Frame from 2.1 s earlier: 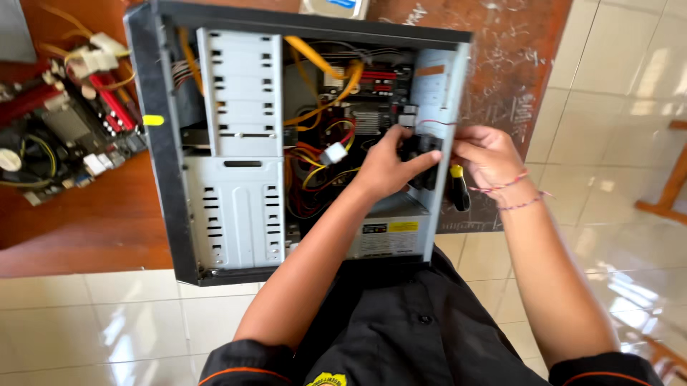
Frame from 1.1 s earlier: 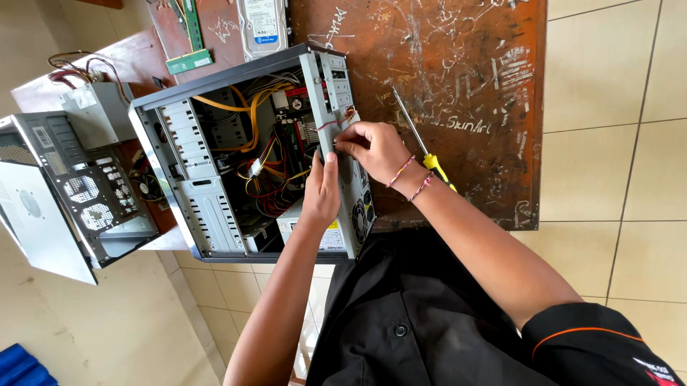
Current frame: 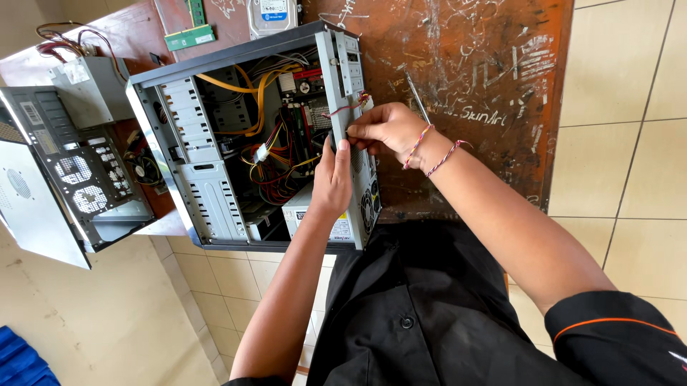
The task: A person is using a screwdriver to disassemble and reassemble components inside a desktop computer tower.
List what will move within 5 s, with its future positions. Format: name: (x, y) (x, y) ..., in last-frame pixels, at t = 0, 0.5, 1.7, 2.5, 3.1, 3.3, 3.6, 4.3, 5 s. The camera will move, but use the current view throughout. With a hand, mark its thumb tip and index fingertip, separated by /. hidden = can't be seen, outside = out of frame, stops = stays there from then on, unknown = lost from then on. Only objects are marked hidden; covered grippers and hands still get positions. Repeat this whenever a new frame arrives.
yellow and black screwdriver: (429, 127) (437, 147) (451, 153) (448, 152) stops
right hand: (347, 132)/(351, 129) (430, 147)/(452, 135) (475, 168)/(474, 148) (470, 166)/(470, 146) (468, 160)/(466, 139) (470, 159)/(466, 139) (466, 162)/(464, 141) stops

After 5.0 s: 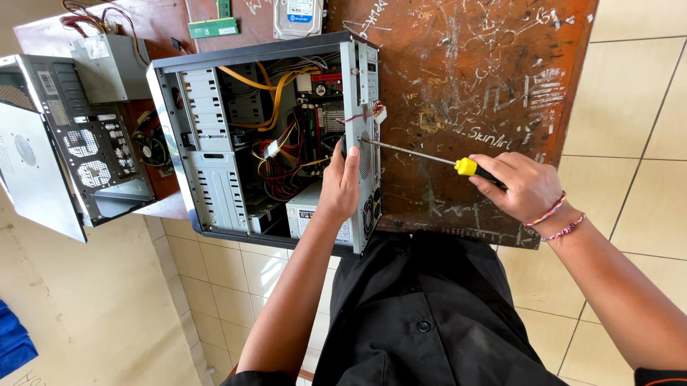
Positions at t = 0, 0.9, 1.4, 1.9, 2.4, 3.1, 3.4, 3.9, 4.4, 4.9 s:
yellow and black screwdriver: (453, 163) (467, 140) (466, 142) (463, 148) (464, 140) (463, 148) (468, 149) (466, 131) (466, 159) (463, 136)
small metal screw: (364, 139) (357, 142) (358, 143) (358, 144) (355, 142) (350, 146) (350, 147) hidden hidden hidden
left hand: (349, 151)/(346, 139) (351, 154)/(340, 142) (351, 154)/(339, 143) (351, 156)/(341, 143) (350, 154)/(352, 139) (358, 158)/(347, 139) stops
right hand: (474, 177)/(474, 159) (497, 149)/(497, 128) (491, 167)/(493, 135) (473, 155)/(481, 170) (470, 148)/(476, 129) (468, 152)/(479, 140) (472, 152)/(474, 175) (482, 134)/(474, 111) (467, 157)/(477, 184) (479, 124)/(489, 127)

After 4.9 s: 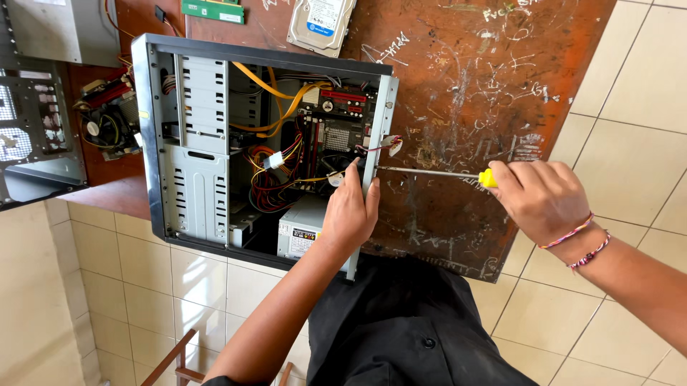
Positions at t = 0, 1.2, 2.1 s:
yellow and black screwdriver: (476, 177) (458, 164) (457, 161)
left hand: (376, 182)/(360, 161) (364, 153)/(357, 153) (324, 165)/(338, 153)
right hand: (493, 169)/(502, 174) (450, 176)/(472, 174) (413, 186)/(419, 164)

